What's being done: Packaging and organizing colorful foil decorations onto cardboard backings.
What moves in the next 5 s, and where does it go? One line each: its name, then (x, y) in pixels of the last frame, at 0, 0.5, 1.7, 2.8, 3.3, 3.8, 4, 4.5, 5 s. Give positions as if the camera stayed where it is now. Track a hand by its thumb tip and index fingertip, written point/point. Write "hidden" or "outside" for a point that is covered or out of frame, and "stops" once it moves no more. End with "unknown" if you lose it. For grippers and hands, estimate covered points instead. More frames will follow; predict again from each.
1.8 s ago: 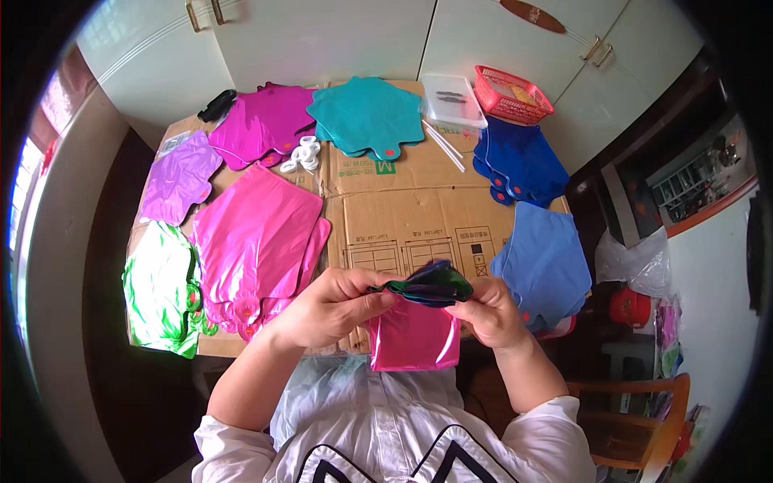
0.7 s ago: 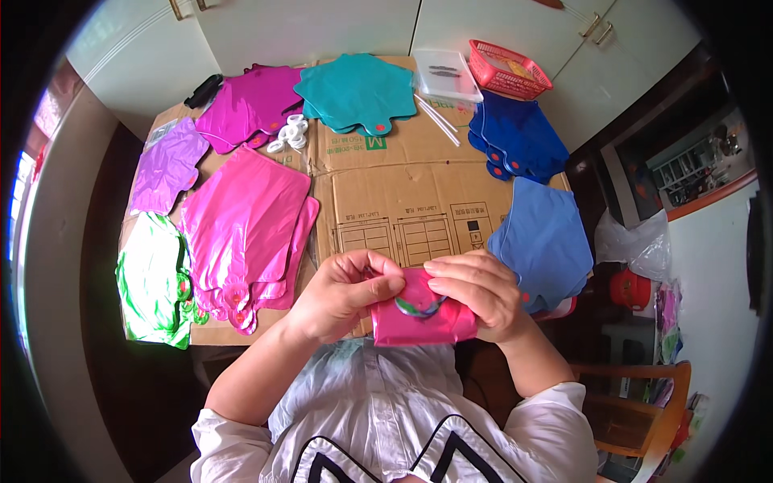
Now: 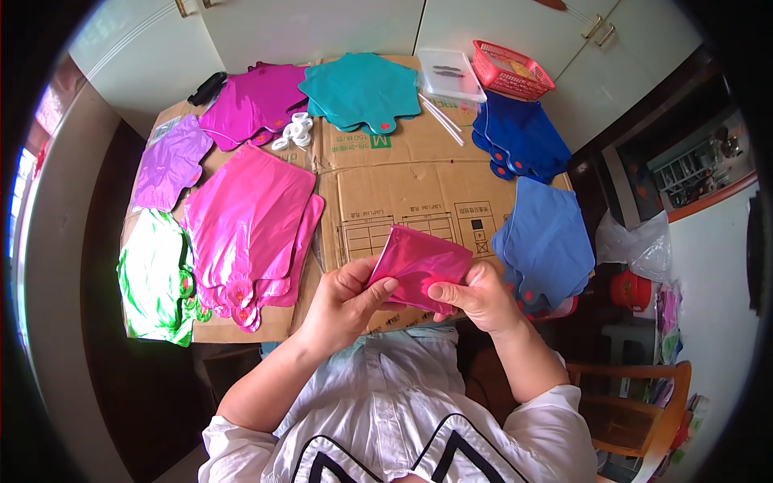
folded pink foil balloon bundle: (422, 267) (426, 262) (427, 271) (450, 267) (517, 204) (533, 205) (531, 208) (467, 230) (406, 274)
left hand: (392, 279)/(404, 263) (389, 285)/(399, 285) (393, 292)/(399, 247) (405, 290)/(408, 253) (441, 95)/(438, 88) (442, 92)/(446, 81) (432, 103)/(434, 98) (449, 228)/(440, 215) (411, 289)/(414, 283)
right hand: (432, 287)/(421, 278) (435, 280)/(430, 268) (433, 287)/(426, 283) (453, 281)/(447, 274) (521, 216)/(512, 214) (534, 216)/(526, 218) (533, 219)/(526, 220) (467, 244)/(454, 240) (430, 291)/(423, 283)

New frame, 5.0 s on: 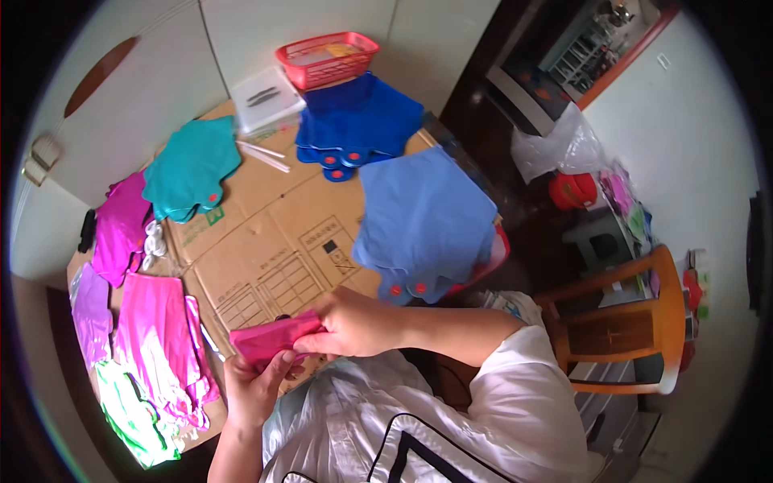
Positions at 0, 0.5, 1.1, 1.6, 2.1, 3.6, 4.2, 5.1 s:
folded pink foil balloon bundle: (275, 338) (254, 355) (244, 349) (225, 367) (223, 379) (221, 376) (240, 377) (235, 397)
stack of cardboard backing cards: hidden (512, 322) (512, 322) (501, 321) (503, 319) (496, 319) (575, 261) (237, 289)
left hand: (288, 349)/(291, 339) (260, 358)/(256, 345) (249, 354)/(248, 346) (227, 373)/(229, 364) (226, 386)/(227, 378) (225, 386)/(223, 373) (243, 384)/(243, 372) (235, 403)/(235, 393)
right hand: (300, 345)/(294, 339) (529, 179)/(524, 180) (474, 300)/(479, 287) (478, 337)/(502, 316) (485, 328)/(495, 321) (499, 328)/(506, 325) (619, 269)/(616, 255) (293, 308)/(271, 292)

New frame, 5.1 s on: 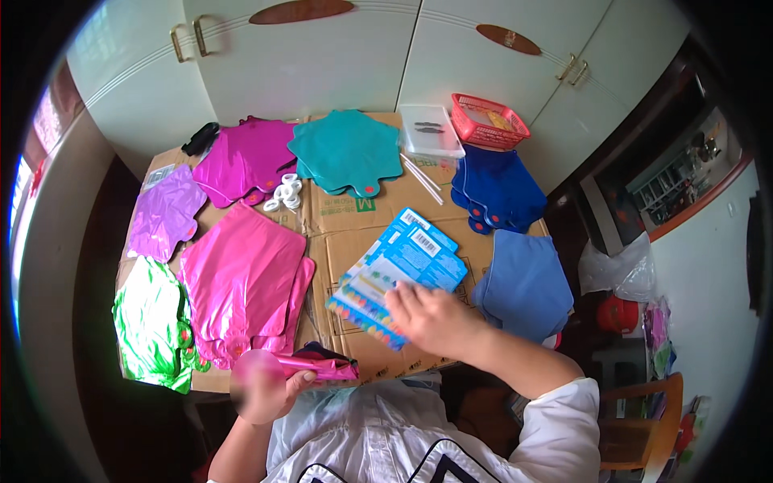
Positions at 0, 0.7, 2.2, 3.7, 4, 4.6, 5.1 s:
folded pink foil balloon bundle: (312, 367) (315, 359) (327, 355) (327, 356) (326, 356) stops
stack of cardboard backing cards: (399, 275) (391, 263) (443, 201) (449, 198) stops
backing card with blue barcode flap: hidden hidden hidden (445, 203) (445, 206) (455, 217) (454, 217)
left hand: (309, 373)/(314, 364) (312, 365)/(318, 357) (318, 360)/(323, 355) (322, 359)/(325, 359) stops
right hand: (408, 314)/(398, 292) (386, 299)/(384, 281) (476, 174)/(490, 162) (455, 239)/(459, 239) (456, 240)/(458, 237) (449, 238)/(450, 240) (437, 235)/(446, 240)

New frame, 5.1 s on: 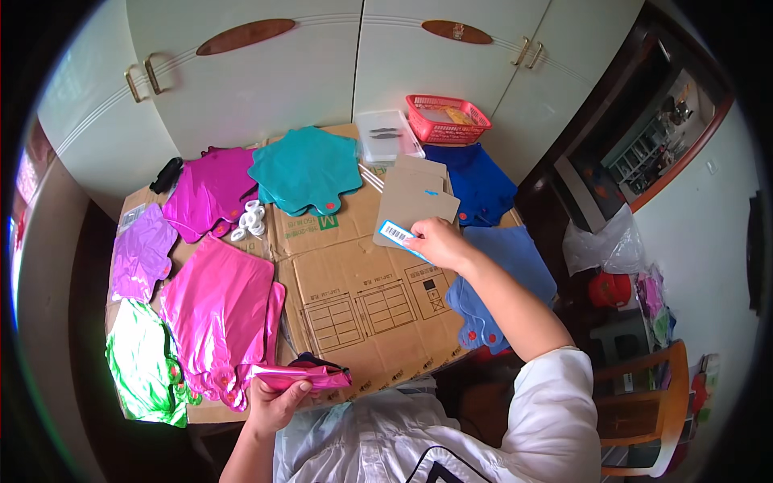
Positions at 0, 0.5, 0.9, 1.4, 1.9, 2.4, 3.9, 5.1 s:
folded pink foil balloon bundle: (303, 377) (374, 442) (403, 416) (401, 410) (397, 404) (393, 378) (366, 384) (370, 383)
backing card with blue barcode flap: (420, 221) (377, 319) (375, 322) (381, 325) (383, 325) (378, 330) (366, 365) (366, 374)
left hand: (307, 381)/(312, 377) (354, 445)/(361, 427) (373, 415)/(388, 404) (372, 414)/(386, 401) (374, 406)/(380, 400) (387, 394)/(383, 388) (366, 403)/(377, 398) (367, 400)/(375, 396)
right hand: (404, 242)/(414, 246) (385, 366)/(381, 359) (388, 356)/(395, 342) (403, 364)/(410, 350) (411, 369)/(422, 345) (402, 399)/(385, 373) (383, 400)/(386, 383) (362, 365)/(343, 364)

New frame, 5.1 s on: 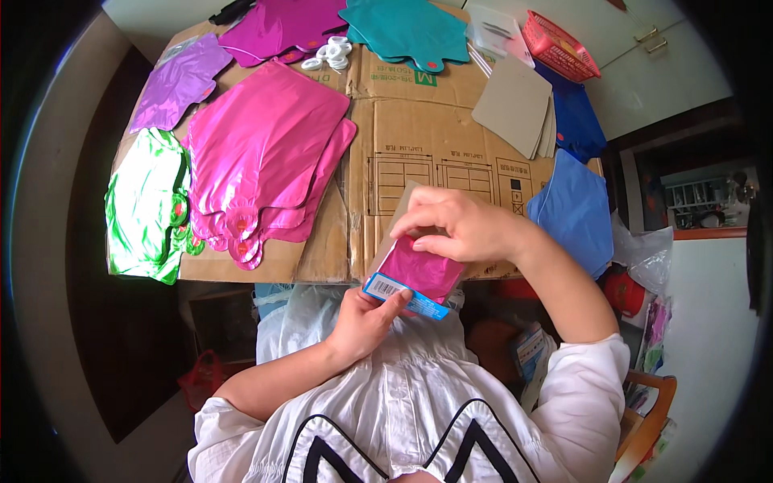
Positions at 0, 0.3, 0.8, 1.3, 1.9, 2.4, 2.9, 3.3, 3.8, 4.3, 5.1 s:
folded pink foil balloon bundle: (420, 272) (426, 280) (428, 276) (391, 266) (396, 266) (393, 267) (417, 267) (394, 270) (391, 274) (370, 251) (380, 268)
backing card with blue barcode flap: (417, 260) (433, 263) (432, 262) (431, 245) (428, 245) (427, 247) (421, 250) (400, 253) (399, 257) (397, 238) (386, 250)
left hand: (407, 292)/(416, 291) (406, 297)/(414, 298) (411, 296)/(418, 302) (406, 291)/(416, 287) (408, 289)/(419, 288) (400, 281)/(417, 283) (404, 284)/(417, 288) (377, 290)/(389, 293) (374, 293)/(390, 295) (380, 290)/(395, 285) (366, 296)/(384, 289)
right hand: (422, 246)/(399, 238) (426, 260)/(417, 245) (425, 242)/(415, 220) (405, 329)/(380, 254) (413, 320)/(399, 242) (411, 301)/(392, 247) (439, 265)/(424, 217) (489, 243)/(484, 219) (488, 274)/(488, 258) (394, 303)/(365, 266) (489, 88)/(490, 90)

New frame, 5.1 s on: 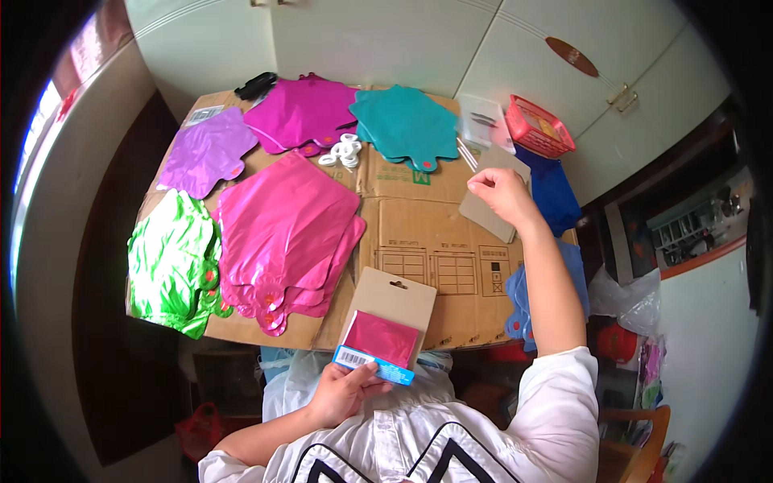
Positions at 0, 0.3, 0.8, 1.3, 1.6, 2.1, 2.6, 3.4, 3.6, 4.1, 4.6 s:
folded pink foil balloon bundle: (382, 339) (380, 344) (385, 352) (382, 348) (365, 368) (383, 360) (393, 358) (404, 371) (429, 384) (426, 374) (426, 366)
backing card with blue barcode flap: (386, 325) (385, 329) (394, 331) (394, 321) (378, 342) (386, 344) (398, 343) (410, 354) (429, 370) (417, 363) (419, 355)
clear plastic bag: hidden hidden (475, 121) (472, 118) (431, 250) (418, 274) (418, 274) (418, 274) (418, 274) (431, 277) (433, 281)
left hand: (370, 362)/(384, 356) (368, 367)/(380, 360) (375, 373)/(380, 363) (372, 364)/(380, 356) (355, 383)/(364, 376) (371, 383)/(382, 377) (385, 384)/(392, 377) (382, 384)/(392, 384) (377, 385)/(379, 374) (383, 292)/(386, 288) (389, 300)/(386, 295)
right hand: (472, 184)/(474, 185) (505, 171)/(507, 174) (470, 128)/(481, 130) (473, 107)/(474, 111) (422, 250)/(431, 250) (432, 380)/(430, 383) (403, 368)/(396, 373) (410, 381)/(404, 383) (438, 390)/(433, 393) (441, 375)/(432, 376) (442, 366)/(434, 369)

